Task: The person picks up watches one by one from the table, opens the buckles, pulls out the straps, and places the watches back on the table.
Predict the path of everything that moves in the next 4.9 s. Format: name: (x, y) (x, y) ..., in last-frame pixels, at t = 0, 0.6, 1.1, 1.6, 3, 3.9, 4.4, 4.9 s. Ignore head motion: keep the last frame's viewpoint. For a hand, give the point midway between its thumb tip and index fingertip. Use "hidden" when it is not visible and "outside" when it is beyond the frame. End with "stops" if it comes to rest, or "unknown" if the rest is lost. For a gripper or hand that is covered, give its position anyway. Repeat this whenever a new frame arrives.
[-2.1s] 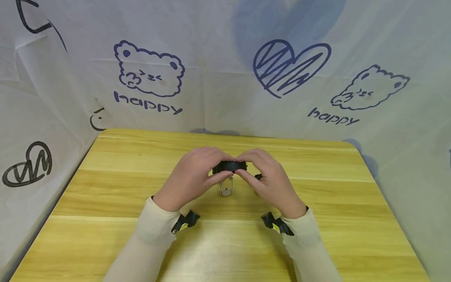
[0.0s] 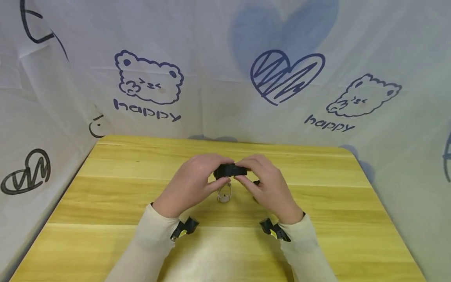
black wristwatch: (230, 171) (229, 173) (229, 170) (230, 171) (232, 177) (231, 179) (231, 181) (231, 183)
left hand: (230, 170) (230, 171) (228, 168) (230, 170) (227, 174) (230, 176) (231, 179) (232, 180)
right hand: (234, 171) (232, 172) (235, 169) (234, 171) (236, 173) (235, 175) (234, 178) (240, 177)

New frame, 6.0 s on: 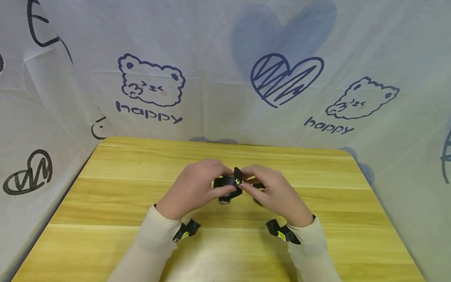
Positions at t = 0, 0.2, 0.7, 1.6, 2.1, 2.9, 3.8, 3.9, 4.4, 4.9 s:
right hand: (236, 180) (236, 181) (240, 174) (238, 177) (241, 172) (233, 181) stops

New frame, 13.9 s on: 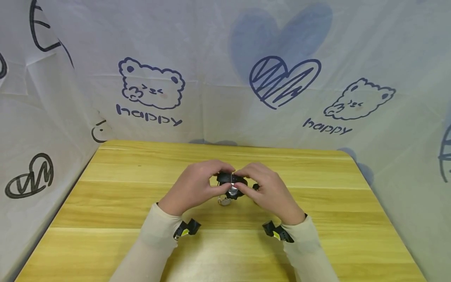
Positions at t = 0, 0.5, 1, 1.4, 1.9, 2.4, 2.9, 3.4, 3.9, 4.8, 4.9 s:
black wristwatch: (232, 185) (231, 186) (232, 189) (232, 190) (234, 189) (232, 189) (233, 189) (235, 187) (231, 186) (197, 195) (196, 195)
left hand: (231, 176) (229, 176) (231, 176) (229, 178) (229, 176) (230, 177) (231, 177) (229, 170) (223, 163) (191, 172) (190, 173)
right hand: (232, 179) (233, 178) (231, 180) (231, 181) (235, 179) (232, 179) (233, 179) (241, 174) (239, 171) (203, 170) (203, 170)

